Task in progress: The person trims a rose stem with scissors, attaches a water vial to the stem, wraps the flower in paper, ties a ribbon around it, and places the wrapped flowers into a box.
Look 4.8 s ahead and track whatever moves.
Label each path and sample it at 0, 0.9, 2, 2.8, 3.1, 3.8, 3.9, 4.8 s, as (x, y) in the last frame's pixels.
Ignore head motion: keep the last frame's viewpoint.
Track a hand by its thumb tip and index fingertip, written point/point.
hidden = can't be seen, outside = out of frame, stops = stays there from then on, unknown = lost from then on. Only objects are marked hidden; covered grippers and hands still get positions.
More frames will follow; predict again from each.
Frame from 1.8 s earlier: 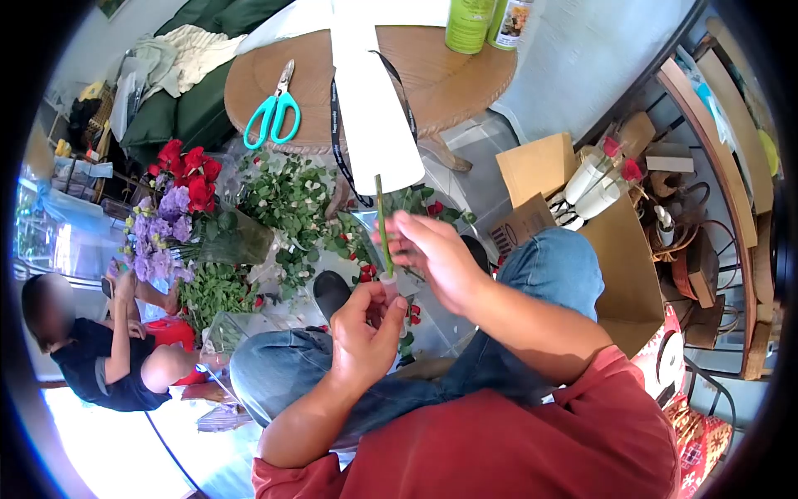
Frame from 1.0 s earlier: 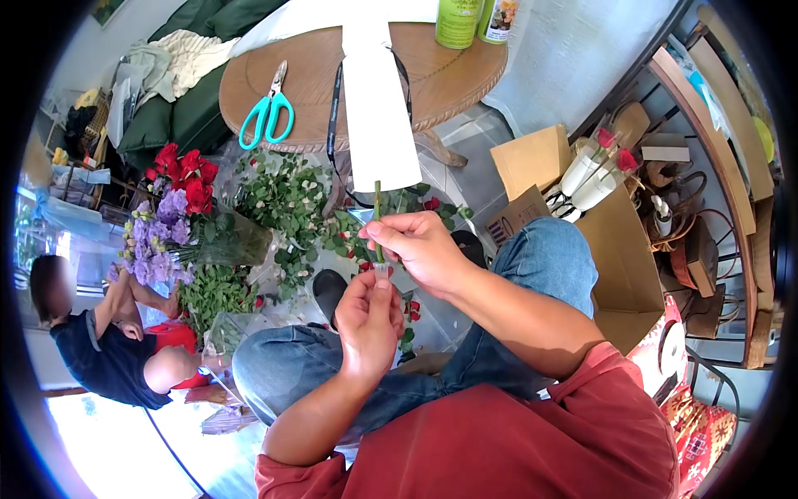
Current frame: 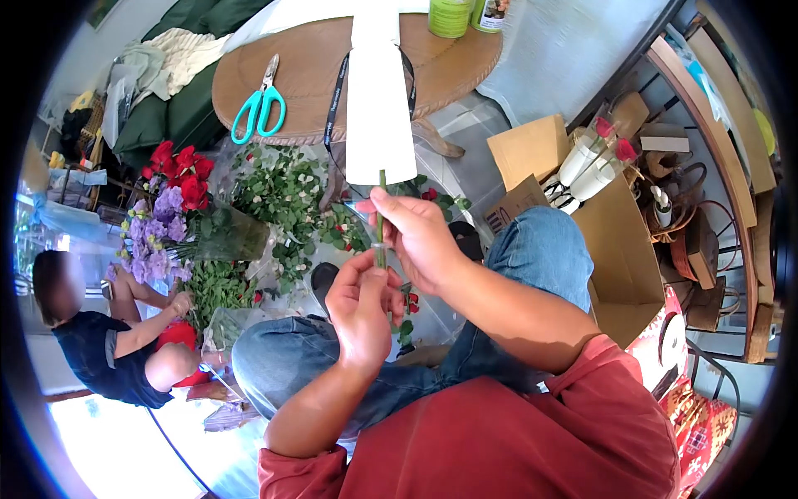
clear plastic water vial: (380, 259) (378, 243) (384, 241) (381, 261) (380, 261) (380, 252) (380, 258) (371, 233)
left hand: (374, 263)/(377, 252) (379, 256)/(378, 239) (385, 245)/(378, 218) (369, 280)/(370, 233) (369, 285)/(370, 235) (385, 287)/(376, 259) (386, 292)/(375, 260) (385, 299)/(359, 260)
right hand: (375, 195)/(358, 212) (377, 201)/(364, 217) (394, 223)/(378, 233) (429, 287)/(414, 272) (450, 325)/(429, 292) (515, 238)/(529, 192) (488, 212)/(516, 180) (406, 175)/(421, 171)

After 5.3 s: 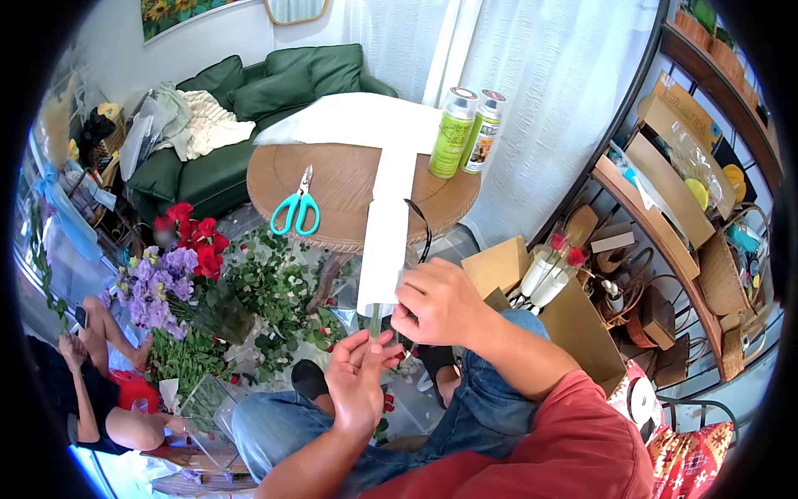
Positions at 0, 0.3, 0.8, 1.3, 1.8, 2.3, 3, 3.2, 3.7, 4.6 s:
red rose in white paper wrap: (388, 225) (386, 225) (394, 222) (357, 227) (363, 224) (368, 222) (360, 222) stops
black ribbon: (419, 215) (419, 215) (419, 215) (419, 215) (419, 215) (419, 215) (419, 215) (419, 215) (409, 184) (397, 134)
left hand: (374, 345)/(368, 331) (376, 339)/(369, 326) (367, 333)/(366, 327) (363, 322)/(356, 329) (366, 321)/(342, 325) (384, 323)/(351, 312) (292, 371)/(275, 342) (297, 380)/(273, 345) (343, 227)/(342, 209) (325, 189)/(312, 189)
right hand: (402, 305)/(414, 304) (401, 313)/(412, 310) (408, 308)/(419, 305) (394, 315)/(406, 312) (405, 307)/(418, 305) (418, 313)/(431, 299) (490, 313)/(486, 283) (498, 307)/(501, 271) (403, 219)/(406, 218) (419, 148)/(418, 161)

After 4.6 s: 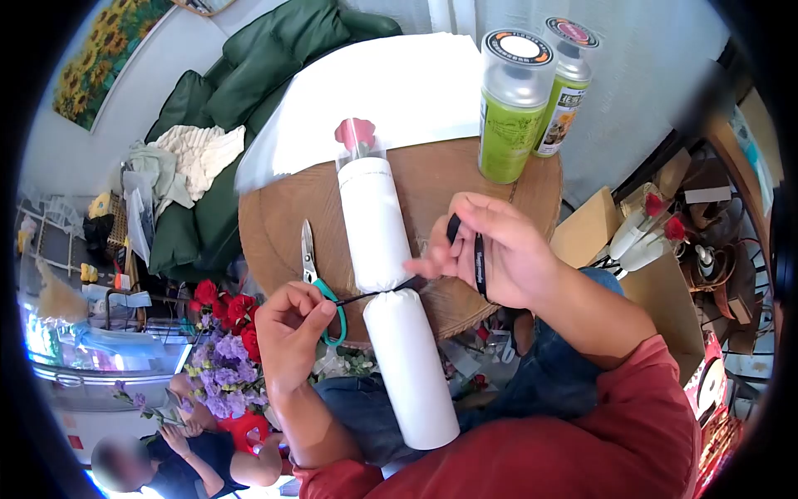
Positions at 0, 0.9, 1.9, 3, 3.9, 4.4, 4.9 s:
red rose in white paper wrap: (389, 293) (395, 310) (392, 304) stops
black ribbon: (397, 289) (482, 294) (428, 280) (403, 319) (353, 268) (371, 263) (388, 251)
left hand: (330, 305)/(312, 315) (295, 282)/(313, 318) (292, 287)/(309, 320) (203, 329)/(194, 306) (279, 328)/(243, 281) (340, 349)/(347, 344) (371, 279)/(356, 262)
right hand: (457, 204)/(461, 235) (451, 199)/(473, 237) (462, 184)/(479, 220) (558, 328)/(535, 301) (312, 272)/(319, 314) (326, 230)/(317, 267) (336, 255)/(354, 292)

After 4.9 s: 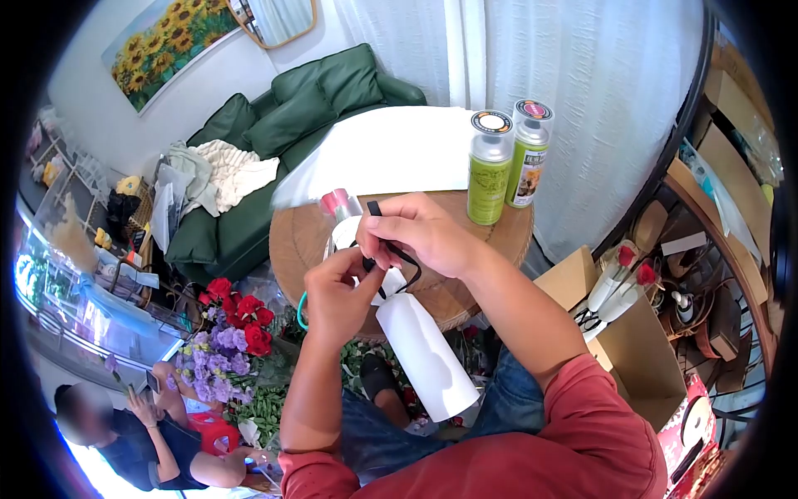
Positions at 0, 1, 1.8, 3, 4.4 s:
black ribbon: (393, 256) (382, 281) (390, 289) (402, 315) (397, 313)
left hand: (378, 268)/(370, 254) (233, 332)/(244, 346) (313, 335)/(299, 329) (373, 338)/(363, 350) (358, 347)/(361, 350)
right hand: (368, 222)/(372, 251) (422, 192)/(434, 217) (432, 256)/(444, 250) (436, 284)/(466, 277) (428, 264)/(421, 280)

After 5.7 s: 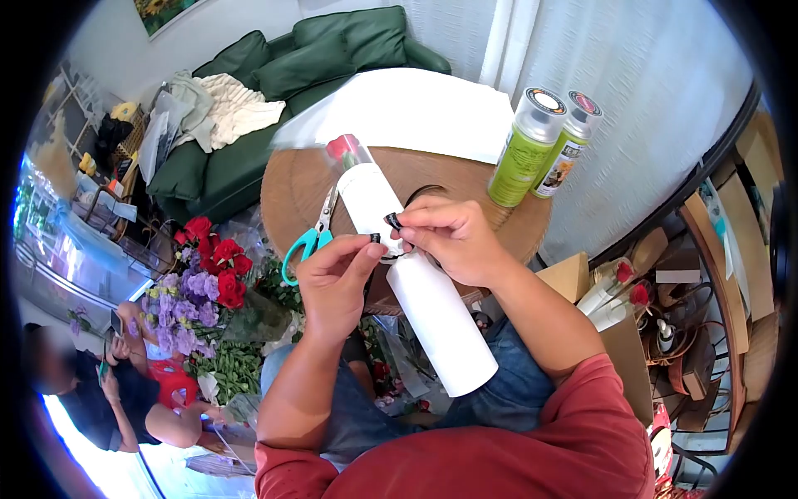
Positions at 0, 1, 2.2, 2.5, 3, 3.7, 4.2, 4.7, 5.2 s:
black ribbon: (391, 243) (393, 245) (403, 245) (400, 248) (398, 263) stops
left hand: (373, 251)/(372, 238) (391, 244)/(383, 220) (390, 247)/(397, 231) (378, 257)/(377, 248) (358, 288)/(356, 283) (358, 295)/(354, 269) (358, 295)/(354, 281) (358, 288)/(355, 284) (356, 288)/(353, 283)
right hand: (402, 233)/(390, 223) (401, 242)/(394, 235) (420, 246)/(419, 241) (429, 240)/(427, 237) (459, 246)/(461, 245) (597, 480)/outside (582, 478)/outside (586, 475)/outside (564, 433)/(537, 430)

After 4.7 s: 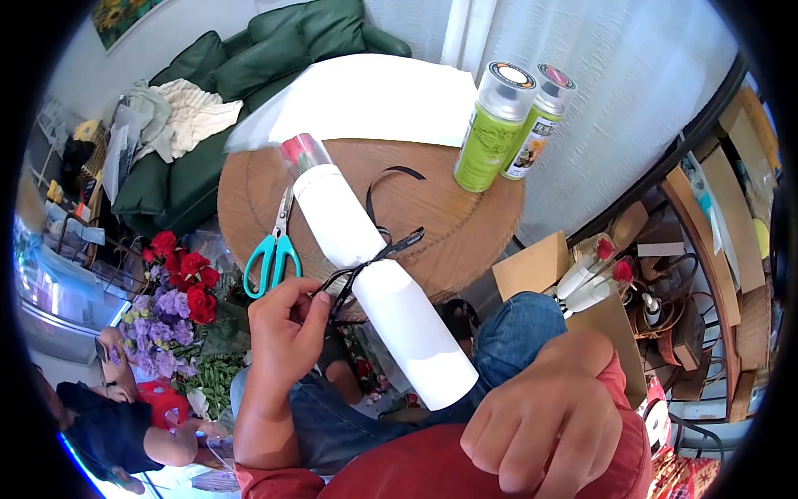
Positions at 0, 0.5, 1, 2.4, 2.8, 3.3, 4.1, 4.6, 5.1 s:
red rose in white paper wrap: (372, 269) (372, 269) (372, 269) (374, 269) (377, 268) (366, 268) (365, 262) (341, 89) (378, 70)
black ribbon: (365, 264) (365, 264) (357, 270) (364, 266) (367, 267) (356, 266) (386, 254) (401, 246) (401, 246)
left hand: (321, 296)/(317, 292) (318, 297)/(315, 292) (320, 291)/(318, 281) (330, 294)/(328, 308) (329, 296)/(328, 309) (316, 275)/(313, 270) (365, 211)/(306, 171) (358, 105)/(247, 9) (385, 234)/(304, 131)
right hand: outside (552, 458)/(522, 459) (387, 236)/(379, 197) (413, 224)/(415, 237) (419, 221)/(420, 236) (409, 267)/(392, 231) (434, 287)/(430, 293) (333, 248)/(327, 36) (339, 156)/(350, 21)

